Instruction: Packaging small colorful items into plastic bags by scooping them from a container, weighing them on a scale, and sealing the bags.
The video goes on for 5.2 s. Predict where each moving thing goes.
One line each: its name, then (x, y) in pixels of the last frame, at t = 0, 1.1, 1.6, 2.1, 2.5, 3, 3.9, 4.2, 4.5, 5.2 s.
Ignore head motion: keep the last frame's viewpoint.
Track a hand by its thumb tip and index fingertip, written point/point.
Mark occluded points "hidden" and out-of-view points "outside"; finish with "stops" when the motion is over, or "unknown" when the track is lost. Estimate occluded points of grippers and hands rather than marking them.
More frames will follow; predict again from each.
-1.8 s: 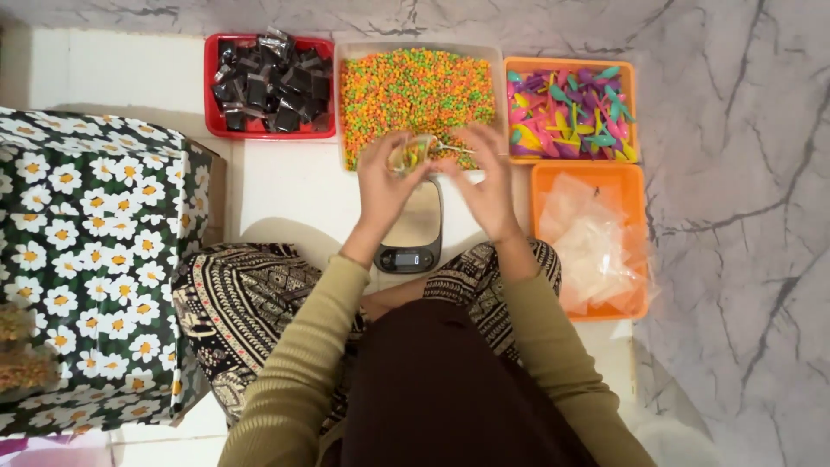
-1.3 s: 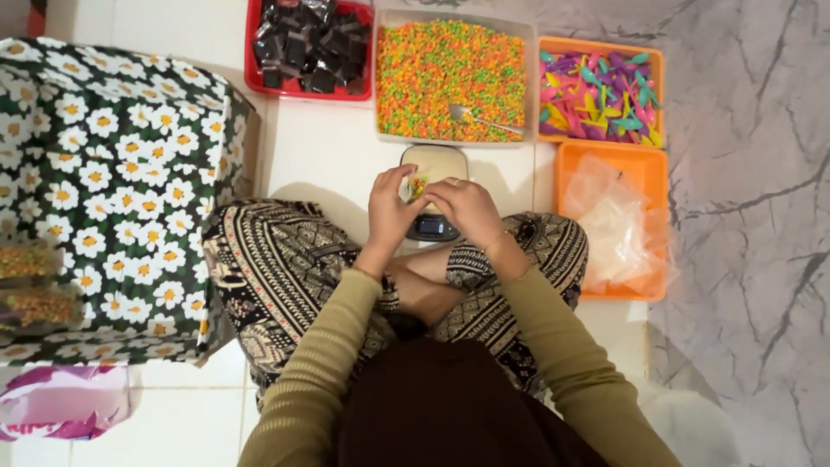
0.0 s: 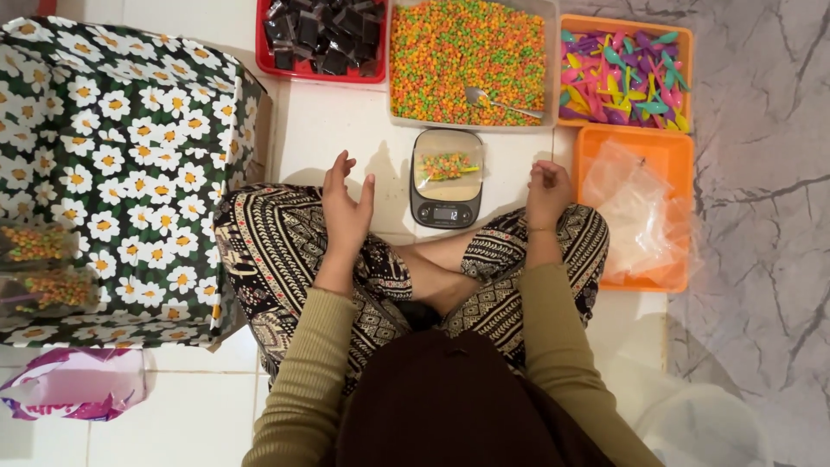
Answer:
small clear plastic bag: (450, 166) (417, 145) (260, 51) (257, 54) (280, 64) (374, 116) (468, 251) (481, 263) (479, 276) (496, 284)
small black sachet: hidden hidden hidden (329, 7) (334, 7) (371, 119) (477, 236) (489, 248) hidden hidden
left hand: (369, 177)/(343, 153) (423, 189)/(391, 121) (299, 69)/(240, 10) (294, 67)/(236, 21) (316, 82)/(253, 21) (397, 137)/(356, 72) (469, 241)/(458, 232) (484, 256)/(470, 241) (490, 266)/(481, 261) (500, 280)/(488, 267)
right hand: (538, 167)/(539, 163) (423, 154)/(424, 150) (322, 37)/(318, 31) (313, 42)/(318, 28) (309, 13)/(316, 1) (373, 108)/(387, 124) (490, 249)/(510, 230) (501, 263)/(521, 237) (494, 281)/(498, 263) (520, 278)/(533, 261)

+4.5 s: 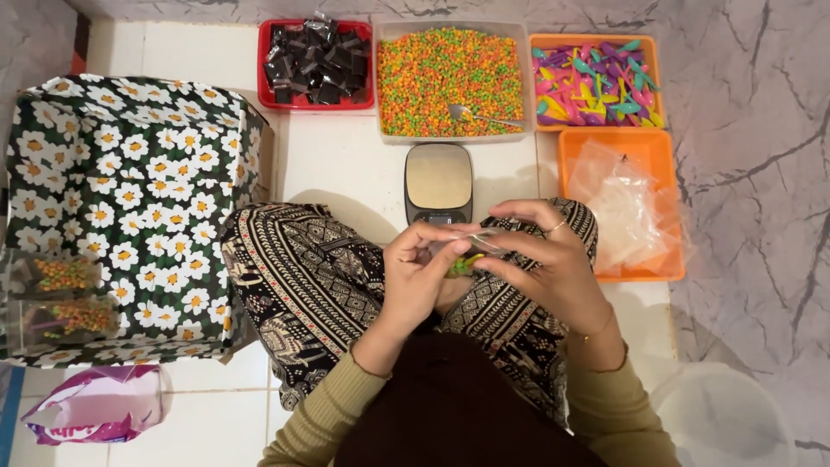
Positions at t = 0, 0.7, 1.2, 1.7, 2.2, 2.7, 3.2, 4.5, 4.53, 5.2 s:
small clear plastic bag: (464, 256) (477, 259) (480, 258) (479, 262) (482, 262) (479, 263) (471, 272) (90, 270) stops
left hand: (473, 245)/(465, 241) (481, 253)/(468, 242) (482, 247)/(484, 238) (484, 247)/(485, 233) (483, 246)/(485, 234) (473, 243)/(484, 234) (461, 257)/(472, 249) (42, 268)/(50, 273) (40, 268)/(47, 272) (47, 282)/(42, 272)
right hand: (479, 259)/(480, 241) (502, 254)/(511, 236) (496, 254)/(504, 234) (500, 246)/(501, 237) (494, 247)/(499, 238) (491, 247)/(493, 240) (476, 255)/(476, 251) (404, 222)/(397, 198) (402, 222)/(395, 199) (399, 224)/(393, 208)

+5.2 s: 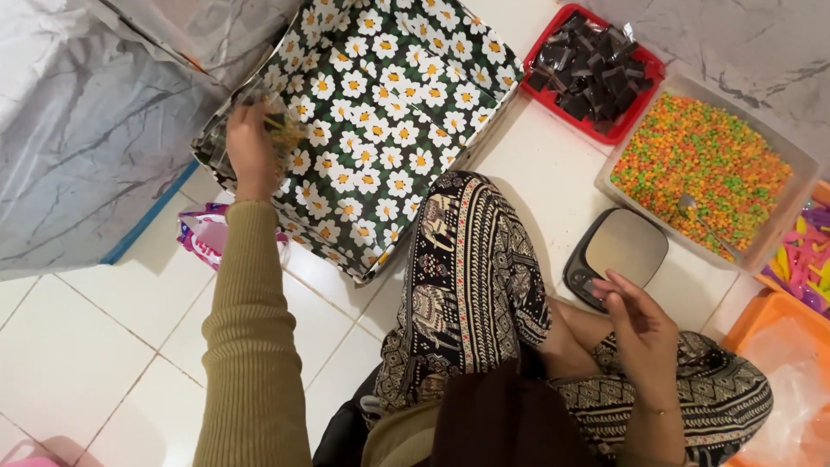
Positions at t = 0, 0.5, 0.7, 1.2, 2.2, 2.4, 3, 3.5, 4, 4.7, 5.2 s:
small clear plastic bag: hidden hidden hidden hidden (741, 426) (786, 454) (788, 375) (738, 360) (742, 344) (740, 347) (784, 319)
left hand: (262, 121)/(264, 111) (270, 96)/(271, 82) (392, 102)/(397, 93) (684, 241)/(710, 234) (699, 358)/(719, 355) (717, 378)/(732, 370) (769, 367)/(779, 364) (748, 378)/(746, 373) (738, 358)/(725, 354) (707, 395)/(787, 324) (763, 352)/(811, 298)
right hand: (610, 297)/(607, 274) (632, 304)/(623, 286) (650, 306)/(639, 324) (820, 403)/(799, 393) (709, 410)/(755, 429) (778, 445)/(798, 457) (773, 369)/outside (711, 384)/(734, 363) (730, 356)/(729, 338) (731, 355)/(735, 344) (825, 343)/(817, 329)

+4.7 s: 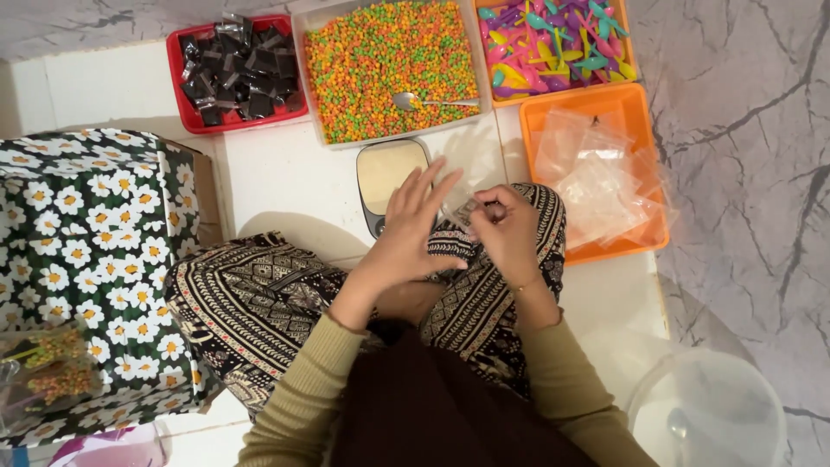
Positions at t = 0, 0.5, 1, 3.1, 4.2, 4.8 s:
metal spoon: (432, 102) (432, 102) (432, 102) (441, 107) (432, 25) (412, 26)
small clear plastic bag: (466, 208) (483, 153) (507, 72) (288, 48) (306, 58) (332, 56)
yellow plastic spoon: hidden hidden hidden (293, 42) (310, 50) (336, 53)
left hand: (467, 267)/(460, 171) (494, 189)/(483, 123) (525, 101)/(507, 38) (326, 65)/(264, 22) (339, 72)/(282, 28) (357, 78)/(318, 32)
right hand: (476, 212)/(474, 201) (534, 138)/(528, 129) (543, 66)/(540, 60) (459, 118)/(465, 113) (438, 12)/(433, 30) outside/(436, 5)

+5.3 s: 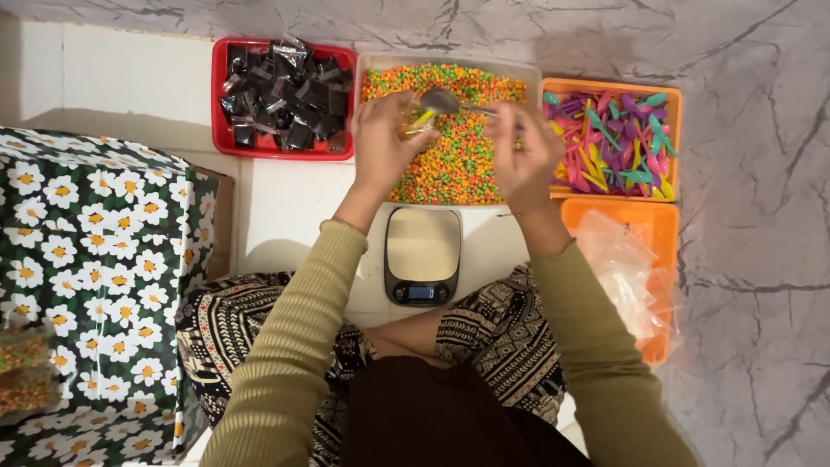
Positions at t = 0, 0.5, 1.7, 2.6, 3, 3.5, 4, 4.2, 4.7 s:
metal spoon: (469, 108) (455, 157) (468, 165) (465, 131) (475, 170) (489, 132) (480, 129) (478, 167) (482, 150)
small clear plastic bag: (415, 123) (395, 118) (402, 121) (422, 133) (406, 132) (402, 132) (401, 126) (392, 129) (394, 137)
yellow plastic spoon: (423, 119) (402, 116) (412, 116) (426, 131) (412, 128) (406, 127) (411, 121) (403, 119) (399, 134)
left hand: (440, 136)/(414, 97) (421, 139)/(385, 92) (426, 131)/(401, 100) (445, 159)/(411, 102) (426, 143)/(401, 112) (430, 149)/(391, 103) (425, 138)/(397, 107) (414, 130)/(397, 119) (416, 154)/(389, 112)
right hand: (505, 111)/(492, 108) (484, 147)/(471, 153) (486, 157)/(475, 163) (494, 129)/(480, 126) (496, 166)/(482, 171) (538, 127)/(519, 133) (511, 151)/(502, 142) (494, 166)/(481, 172) (529, 149)/(511, 150)

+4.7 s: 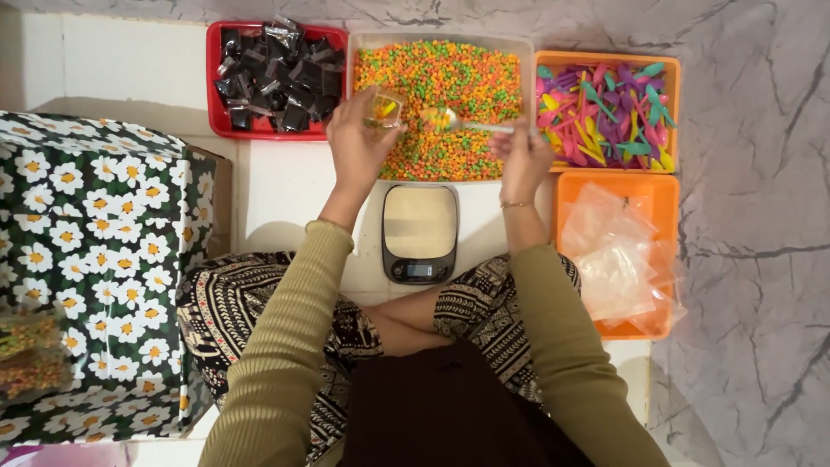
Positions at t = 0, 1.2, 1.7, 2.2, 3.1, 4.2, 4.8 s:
metal spoon: (472, 125) (468, 156) stops
small clear plastic bag: (383, 113) (400, 201) (419, 215) (421, 222) (421, 222) (296, 180) (245, 139)
yellow plastic spoon: (388, 110) (405, 194) (433, 205) (434, 211) (434, 211) (313, 170) (268, 134)
left hand: (406, 130)/(376, 88) (425, 214)/(389, 173) (334, 264)/(295, 239) (340, 260)/(305, 238) (342, 266)/(308, 241) (319, 209)/(254, 148) (264, 147)/(194, 106)
right hand: (518, 120)/(501, 123) (422, 206)/(431, 174) (448, 216)/(451, 211) (487, 222)/(504, 208) (511, 224)/(511, 215) (319, 159)/(314, 148) (344, 86)/(342, 68)

